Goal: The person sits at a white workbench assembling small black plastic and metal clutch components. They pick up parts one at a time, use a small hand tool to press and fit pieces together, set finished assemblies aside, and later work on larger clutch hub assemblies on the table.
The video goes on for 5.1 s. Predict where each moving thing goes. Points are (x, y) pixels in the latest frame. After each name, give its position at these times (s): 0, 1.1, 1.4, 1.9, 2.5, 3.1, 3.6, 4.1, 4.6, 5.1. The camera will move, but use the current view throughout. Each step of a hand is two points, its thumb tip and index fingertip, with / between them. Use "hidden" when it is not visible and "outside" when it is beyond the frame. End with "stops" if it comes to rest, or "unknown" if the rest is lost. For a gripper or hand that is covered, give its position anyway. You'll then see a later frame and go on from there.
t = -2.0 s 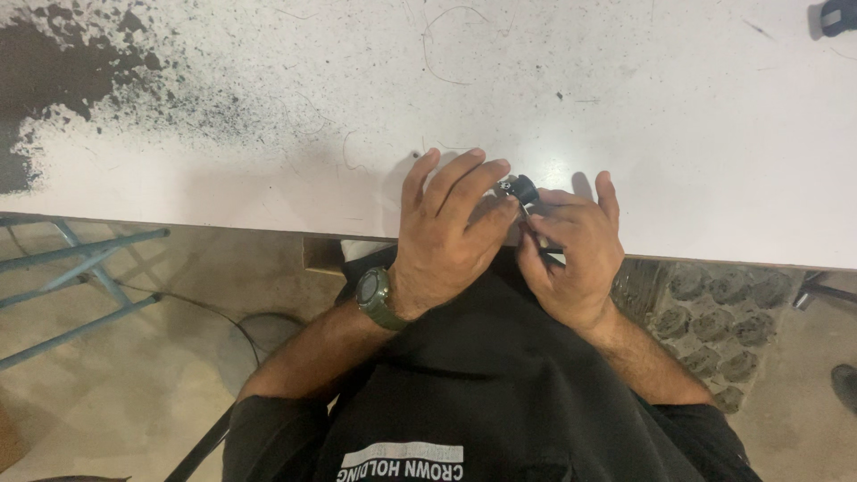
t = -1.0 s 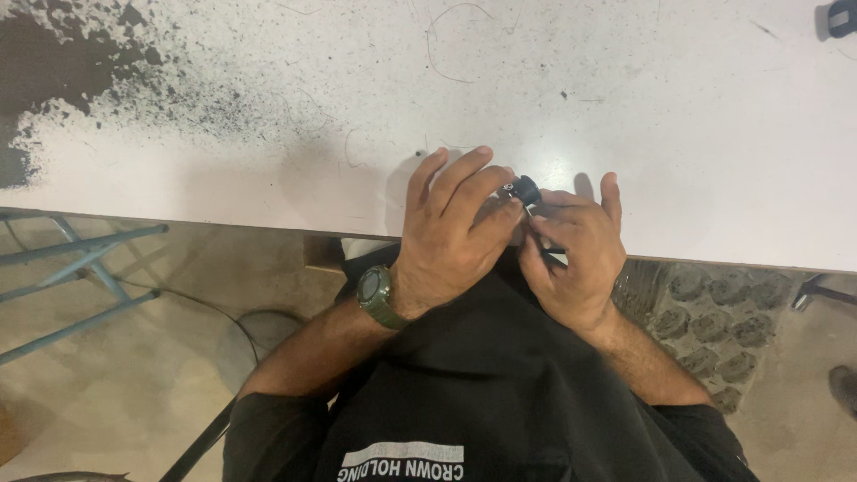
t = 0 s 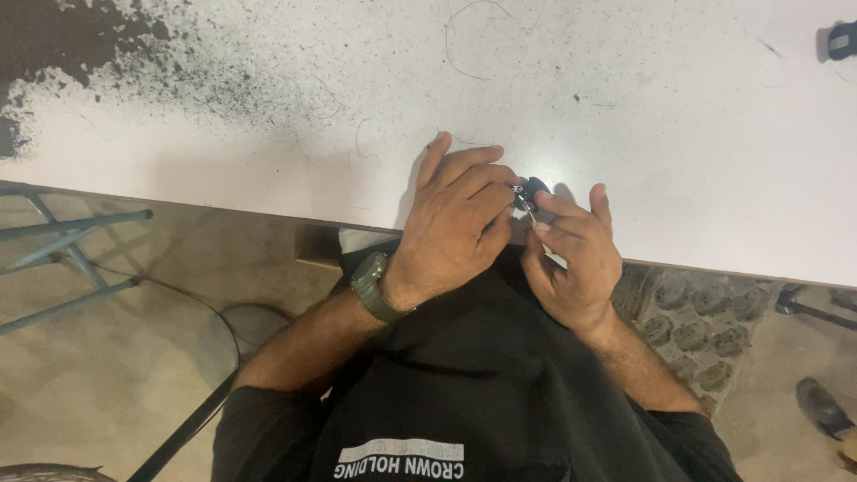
small knife with taped handle: (540, 234) (565, 174) (554, 185) (560, 184) (556, 188) (549, 186) (555, 185) (591, 206) (546, 254) (558, 252)
black plastic bobbin: (530, 193) (539, 195) (534, 207) (539, 205) (540, 205) (544, 213) (539, 210) (548, 209) (550, 208) (558, 208)
left hand: (504, 210)/(509, 201) (506, 209)/(508, 195) (514, 193)/(513, 185) (503, 206)/(502, 191) (506, 209)/(506, 201) (519, 218)/(522, 208) (505, 210)/(504, 203) (518, 213)/(515, 209) (521, 218)/(518, 210) (530, 216)/(527, 209)
right hand: (535, 230)/(542, 232) (530, 215)/(551, 189) (522, 228)/(537, 204) (523, 225)/(546, 202) (518, 228)/(540, 202) (518, 227)/(539, 204) (525, 230)/(538, 204) (562, 225)/(570, 215) (532, 248)/(548, 245) (551, 237)/(560, 231)

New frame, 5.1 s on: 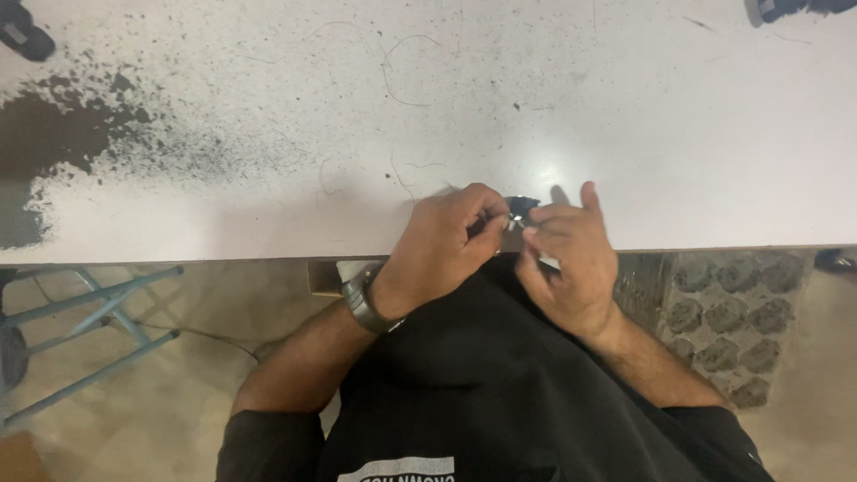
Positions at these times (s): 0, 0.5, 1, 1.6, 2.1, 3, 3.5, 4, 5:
small knife with taped handle: (538, 250) (629, 146) (539, 162) (544, 183) (526, 229) (529, 242) (533, 241) (523, 236) (530, 184)
black plastic bobbin: (521, 209) outside outside hidden hidden hidden hidden hidden hidden
black plastic bobbin: hidden outside (509, 191) (518, 199) (517, 198) (515, 204) (518, 201) (510, 203) (514, 209)
left hand: (501, 220)/(497, 214) outside (515, 179)/(509, 146) (500, 212)/(505, 200) (498, 225)/(495, 212) (494, 217)/(489, 214) (495, 220)/(497, 207) stops
right hand: (530, 237)/(535, 230) (626, 173)/(624, 162) (509, 210)/(521, 182) (517, 217)/(539, 201) (523, 235)/(537, 226) (519, 236)/(529, 230) (528, 238)/(535, 240) (522, 230)/(520, 233) (505, 229)/(517, 200)

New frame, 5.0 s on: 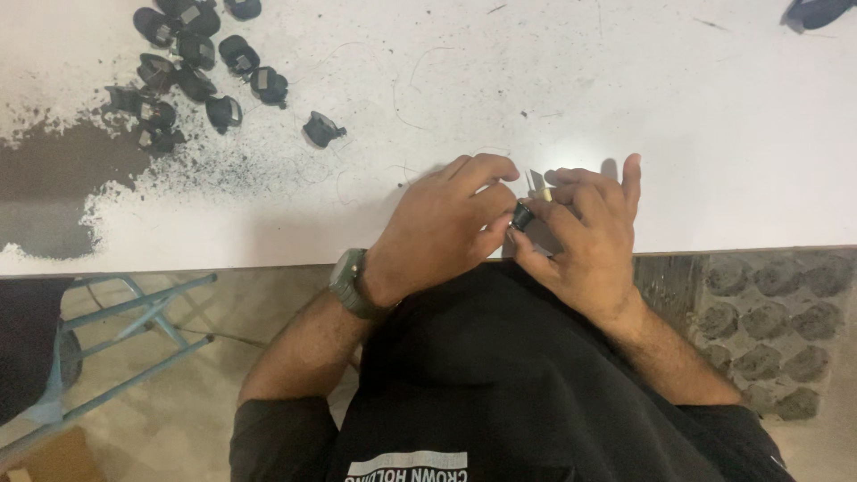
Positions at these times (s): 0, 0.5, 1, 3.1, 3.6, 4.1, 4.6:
small knife with taped handle: (540, 189) (539, 192) (556, 204) outside (387, 234) (527, 90) (538, 92)
black plastic bobbin: (522, 214) (520, 216) (520, 213) outside hidden hidden hidden
pile of black plastic bobbins: (191, 74) (191, 74) (191, 74) (191, 74) (191, 74) (191, 74) outside
left hand: (499, 221)/(500, 213) (505, 226)/(502, 211) (500, 223)/(485, 221) (193, 187)/(184, 188) (151, 206)/(88, 198) unknown
right hand: (516, 234)/(527, 205) (517, 235)/(528, 209) (532, 238)/(540, 216) outside (390, 233)/(380, 221) (524, 106)/(520, 100) (543, 99)/(543, 95)

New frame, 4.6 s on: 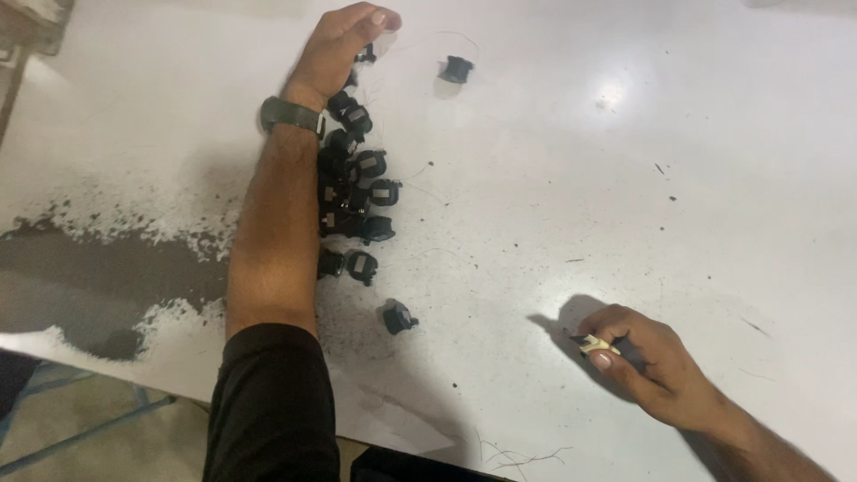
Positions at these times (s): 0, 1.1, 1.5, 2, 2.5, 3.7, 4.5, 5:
small knife with taped handle: (593, 345) (596, 329) outside (554, 434) (570, 426) (569, 413) (567, 474) (557, 473)
pile of black plastic bobbins: (351, 181) (524, 221) (534, 238) stops
black plastic bobbin: hidden hidden hidden (470, 274) (443, 337) (544, 432) (548, 444) (546, 439)
left hand: outside (501, 309)/(477, 227) (463, 280)/(437, 226) (492, 286)/(464, 258) (453, 352)/(455, 316) (519, 450)/(531, 437) (530, 461)/(528, 446) (527, 462)/(531, 451)
right hand: (597, 354)/(597, 350) (591, 346)/(597, 346) outside (550, 445)/(559, 444) (565, 438)/(580, 427) (536, 450)/(563, 429) (557, 473)/(577, 476) (549, 465)/(562, 473)

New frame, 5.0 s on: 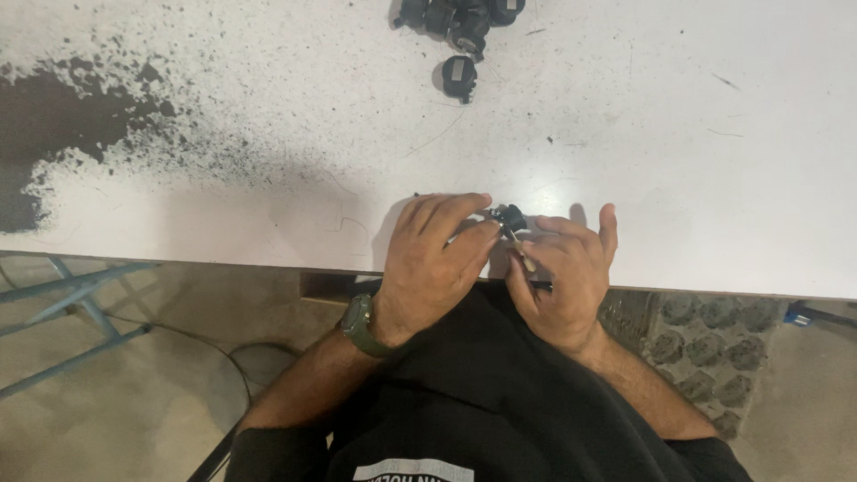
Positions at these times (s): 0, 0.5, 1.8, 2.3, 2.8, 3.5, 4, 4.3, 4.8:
small knife with taped handle: (522, 253) (526, 260) (555, 232) (531, 216) (523, 218) stops
black plastic bobbin: (509, 218) (500, 218) (487, 223) (511, 238) (527, 235) (543, 234) (543, 234) (535, 236) (544, 234)
left hand: (491, 239)/(493, 225) (498, 246)/(500, 229) (471, 220)/(467, 208) (499, 229)/(491, 231) (497, 237)/(489, 236) (468, 248)/(472, 241) (473, 247)/(477, 240) (480, 252)/(485, 244) (469, 248)/(476, 245)
right hand: (514, 252)/(526, 247) (513, 253)/(525, 251) (537, 247)/(532, 234) (499, 257)/(514, 228) (493, 252)/(511, 234) (482, 254)/(512, 237) stops

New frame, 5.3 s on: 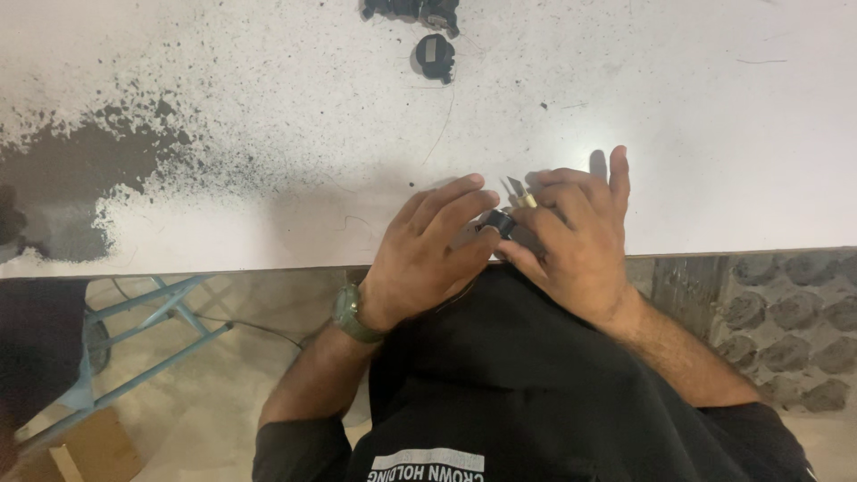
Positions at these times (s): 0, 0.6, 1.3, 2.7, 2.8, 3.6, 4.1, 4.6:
small knife with taped handle: (524, 197) (539, 182) (532, 255) (643, 143) (625, 140) (555, 173) (566, 208) (541, 235)
black plastic bobbin: (498, 224) (506, 218) (510, 217) outside stops
black plastic bobbin: (434, 56) (434, 56) (434, 56) (434, 56) (436, 41) (527, 201) (507, 203) (512, 204)
left hand: (490, 242)/(489, 232) (480, 228)/(471, 223) (480, 231)/(480, 218) (462, 81)/(417, 59) (465, 41)/(425, 28) (501, 227)/(519, 194) (500, 224)/(495, 212) (507, 232)/(503, 219)
right hand: (499, 247)/(520, 217) (510, 237)/(529, 204) (523, 252)/(535, 246) (639, 156)/(654, 143) (635, 156)/(639, 148) (524, 217)/(548, 193) (545, 226)/(546, 221) (534, 233)/(538, 226)

